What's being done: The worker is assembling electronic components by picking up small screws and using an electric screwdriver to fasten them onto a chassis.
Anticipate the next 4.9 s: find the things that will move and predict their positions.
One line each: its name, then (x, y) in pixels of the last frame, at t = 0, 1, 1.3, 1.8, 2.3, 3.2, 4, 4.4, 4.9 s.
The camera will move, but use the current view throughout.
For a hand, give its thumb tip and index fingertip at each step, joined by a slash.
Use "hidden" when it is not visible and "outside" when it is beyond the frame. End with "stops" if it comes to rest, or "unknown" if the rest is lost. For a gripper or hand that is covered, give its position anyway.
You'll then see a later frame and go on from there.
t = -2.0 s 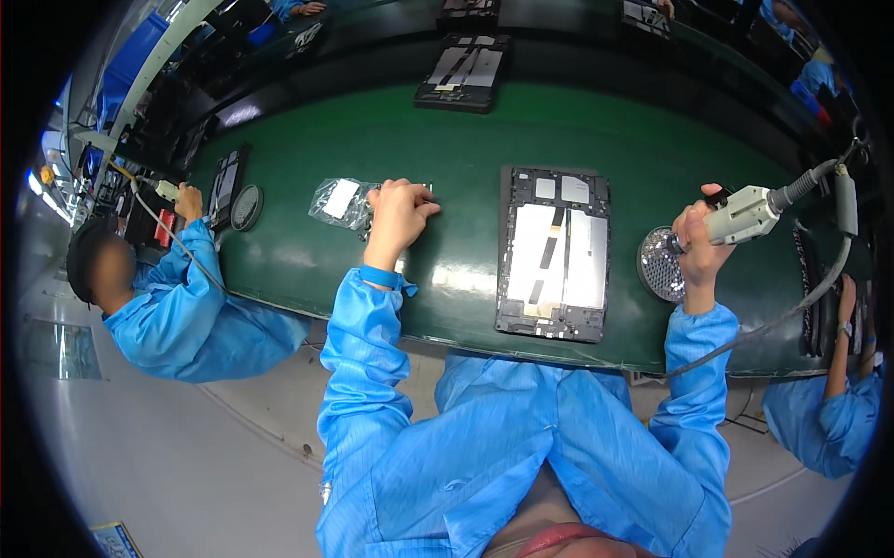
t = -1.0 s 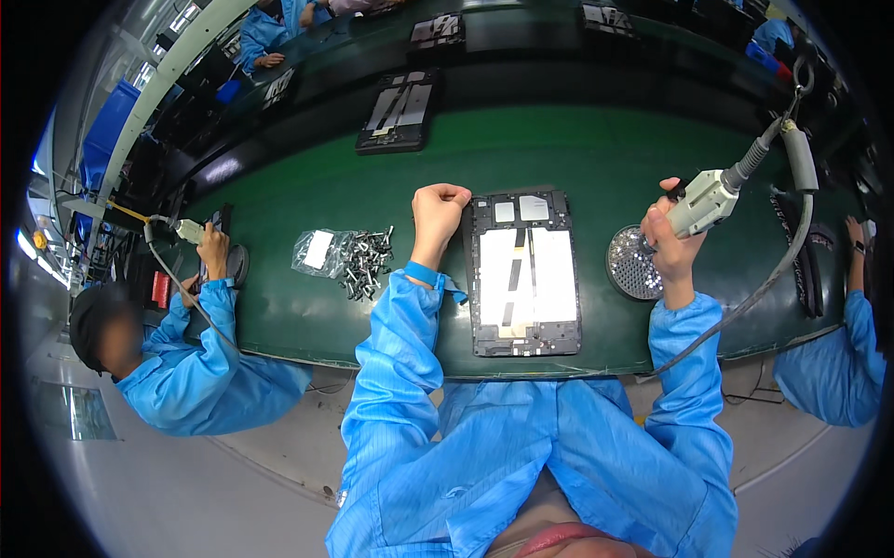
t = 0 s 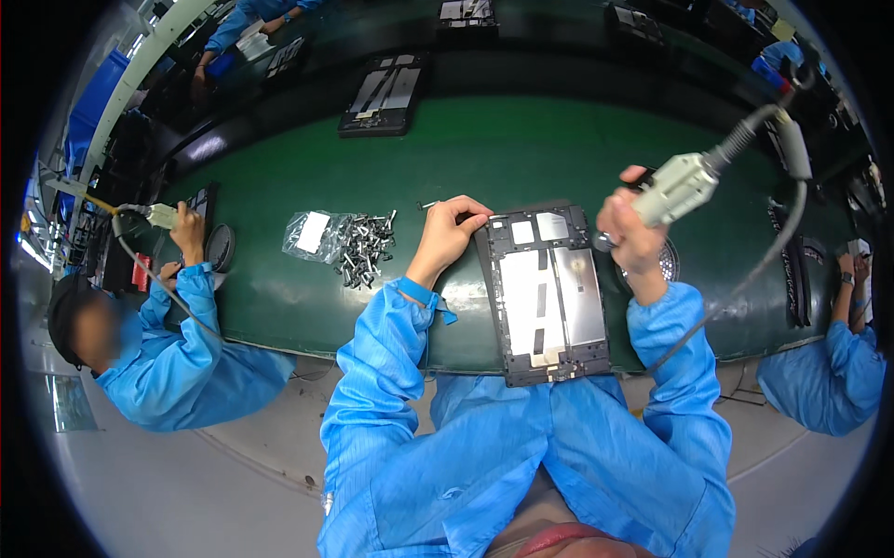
pale green electric screwdriver: (673, 191) (465, 155) (455, 158) (451, 178) (606, 134) (671, 136) stops
black tablet chassis: (546, 293) (526, 293) (517, 285) (510, 290) (546, 312) (559, 80) stops
round perforated screw tray: (662, 262) (662, 262) (662, 262) (662, 262) (662, 262) (645, 241) (641, 248) (647, 234) (645, 249)
left hand: (486, 216)/(488, 213) (491, 224)/(487, 221) (488, 219)/(486, 215) (488, 215)/(483, 211) (521, 367)/(485, 330) (541, 176)/(539, 159) (528, 167)/(531, 162) (531, 165)/(533, 162) (525, 165)/(526, 163)
right hand: (612, 199)/(624, 173) (483, 182)/(490, 165) (472, 188)/(483, 173) (465, 196)/(474, 183) (563, 154)/(579, 124) (615, 265)/(671, 219) (622, 277)/(663, 216) (639, 266)/(662, 199) (633, 279)/(651, 208)

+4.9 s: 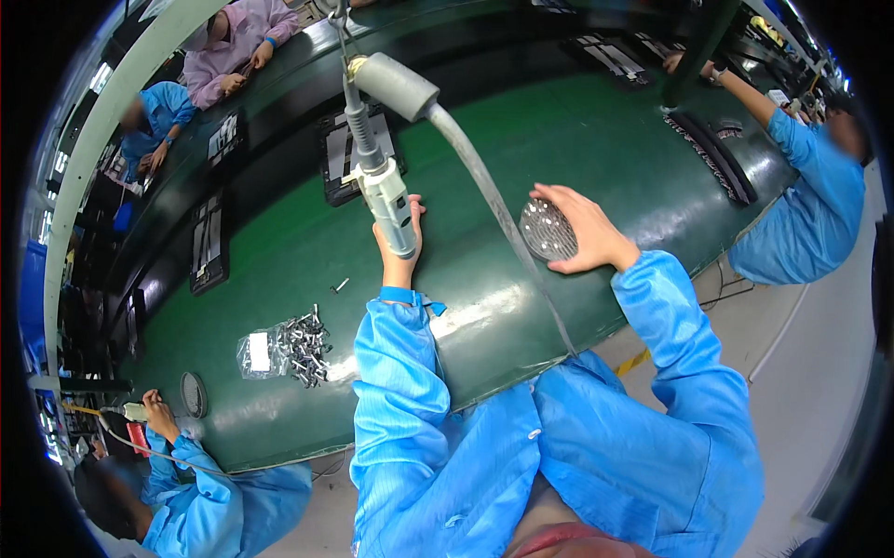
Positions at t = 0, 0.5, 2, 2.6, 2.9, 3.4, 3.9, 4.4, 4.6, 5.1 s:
round perforated screw tray: (549, 230) (561, 241) (584, 211) (581, 219) (578, 227) (577, 211) (577, 210) (570, 214) stops
right hand: (555, 259)/(540, 187) (570, 273)/(547, 202) (578, 248)/(581, 173) (578, 252)/(580, 179) (576, 254)/(573, 181) (571, 243)/(587, 167) (574, 250)/(593, 169) (568, 255)/(587, 178) stops

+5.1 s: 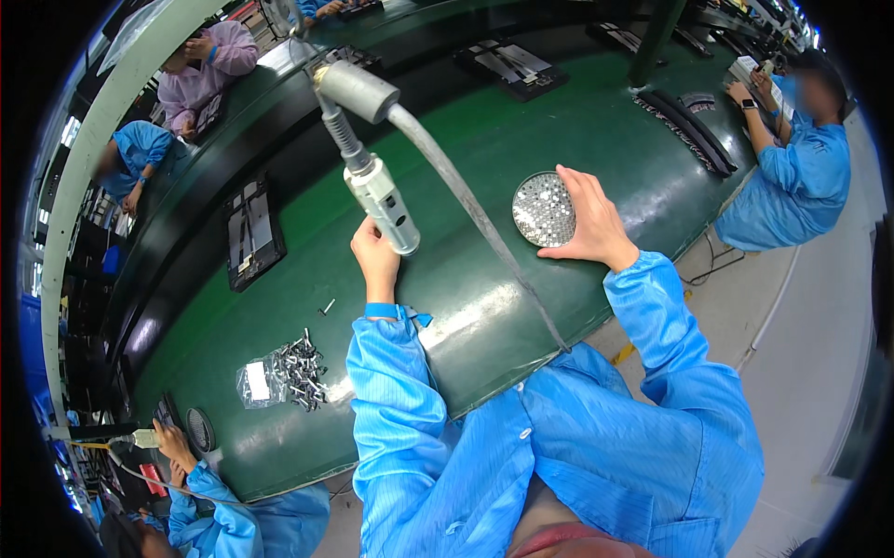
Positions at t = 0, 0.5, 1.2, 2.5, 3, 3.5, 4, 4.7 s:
pale green electric screwdriver: (381, 205) (381, 205) (381, 205) (381, 205) (381, 205) (381, 205) (496, 111) (600, 151)
black tablet chassis: (511, 67) (511, 67) (511, 67) (511, 67) (437, 75) (393, 162) (398, 214) (444, 317)
round perforated screw tray: (545, 209) (550, 228) stops
left hand: (388, 217)/(388, 214) (389, 217)/(392, 212) (386, 218)/(390, 217) (390, 213)/(393, 210) (399, 207)/(400, 204) (386, 182)/(358, 175) (383, 233)/(355, 219) (446, 382)/(401, 365)
right hand: (547, 249)/(559, 173) (544, 265)/(571, 183) (560, 265)/(566, 223) (555, 194)/(560, 159) (478, 91)/(475, 93) (457, 140)/(450, 149) (456, 176)/(452, 137) (552, 211)/(546, 153)

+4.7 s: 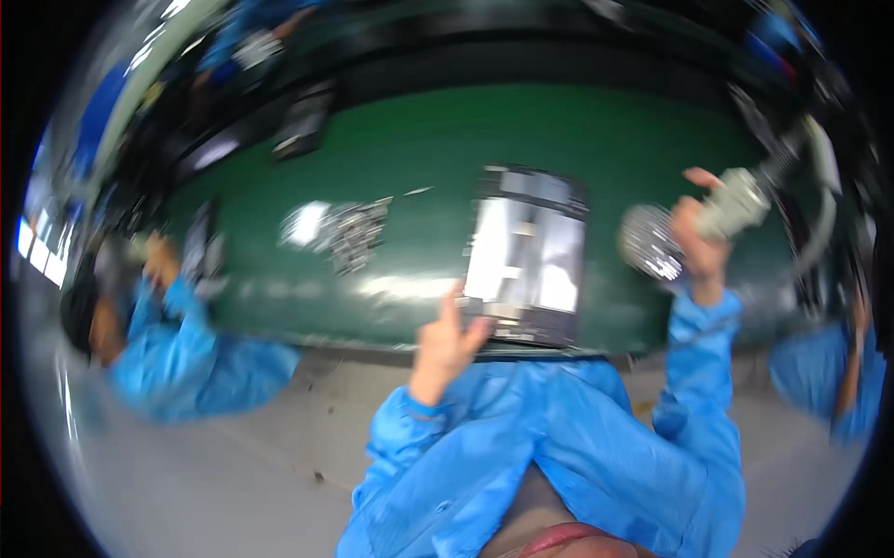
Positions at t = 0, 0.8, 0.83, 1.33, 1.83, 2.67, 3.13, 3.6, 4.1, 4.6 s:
pale green electric screwdriver: (731, 206) (729, 220) (728, 220) (726, 219) (720, 225) (717, 221) (709, 208) (701, 143) (666, 137) (675, 141)
small black and silver flex part: (416, 191) (416, 191) (416, 191) (416, 191) (416, 191) (416, 191) (426, 191) (456, 179) (489, 165) (499, 164)
left hand: (486, 318)/(456, 279) (429, 291)/(432, 283) (429, 291)/(432, 284) (433, 292)/(436, 285) (436, 295)/(440, 286) (426, 203)/(424, 191) (421, 201)/(425, 193) (421, 183)/(425, 175) (481, 168)/(484, 164) (483, 168)/(487, 160)
right hand: (673, 222)/(691, 172) (675, 219)/(688, 197) (673, 220)/(687, 198) (669, 220)/(682, 201) (663, 234)/(675, 209) (678, 219)/(693, 193) (678, 207)/(690, 185) (653, 161)/(673, 123) (604, 155)/(616, 122) (616, 154)/(626, 124)

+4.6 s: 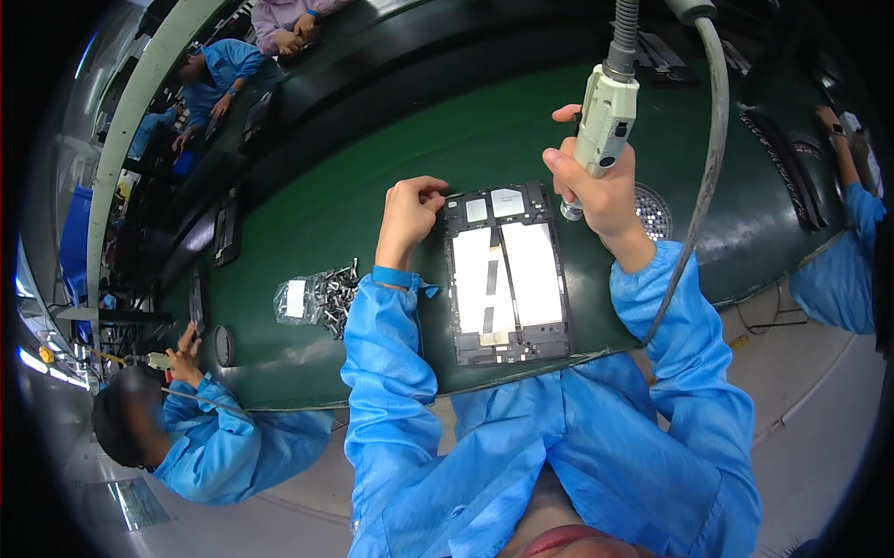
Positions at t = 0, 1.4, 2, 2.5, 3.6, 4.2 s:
pale green electric screwdriver: (605, 123) (702, 185) (703, 193) (702, 184) (521, 110) (490, 111)
small black and silver flex part: (450, 194) (454, 213) (456, 211) (455, 212) (450, 216) (442, 215)
left hand: (440, 200)/(441, 191) (441, 223)/(443, 217) (441, 223)/(442, 218) (440, 223)/(442, 217) (453, 222)/(455, 218) (453, 220)/(449, 209)
right hand: (552, 154)/(556, 115) (646, 191)/(660, 164) (642, 196)/(661, 170) (643, 197)/(659, 168) (465, 151)/(473, 118) (439, 153)/(444, 121)

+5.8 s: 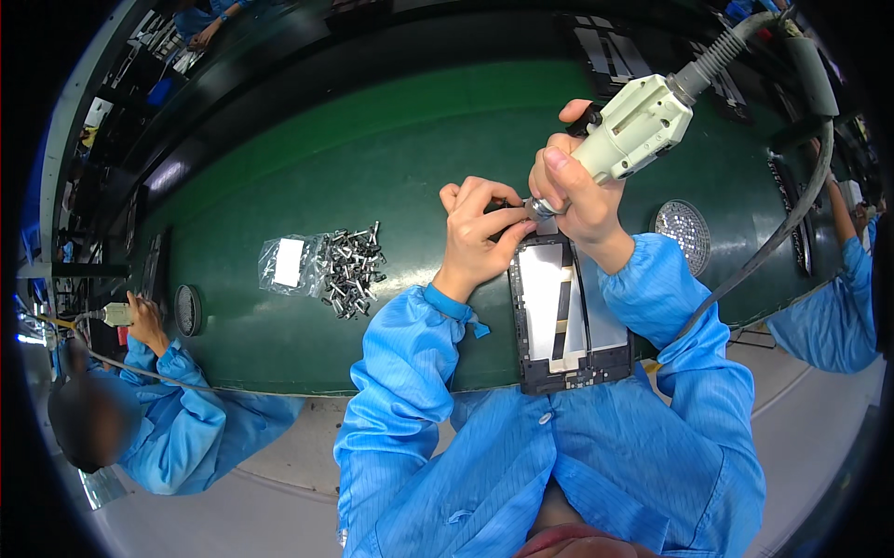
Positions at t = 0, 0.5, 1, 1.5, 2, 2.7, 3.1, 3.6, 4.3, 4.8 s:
pale green electric screwdriver: (631, 130) (628, 132) (633, 136) (628, 135) (635, 136) (652, 127) (798, 231) (754, 243) (741, 239) (735, 253)
left hand: (529, 227)/(527, 218) (530, 227)/(525, 221) (530, 228)/(526, 224) (528, 227)/(528, 223) (531, 227)/(528, 221) (533, 224)/(529, 217) (636, 228)/(645, 221) (582, 198)/(589, 181) (443, 175)/(451, 172) (456, 177)/(463, 176)
right hand: (550, 153)/(559, 113) (548, 153)/(556, 110) (548, 158)/(560, 116) (544, 157)/(555, 117) (550, 156)/(563, 115) (572, 142)/(583, 102) (743, 213)/(761, 187) (709, 233)/(727, 212) (694, 233)/(709, 211) (683, 246)/(703, 225)

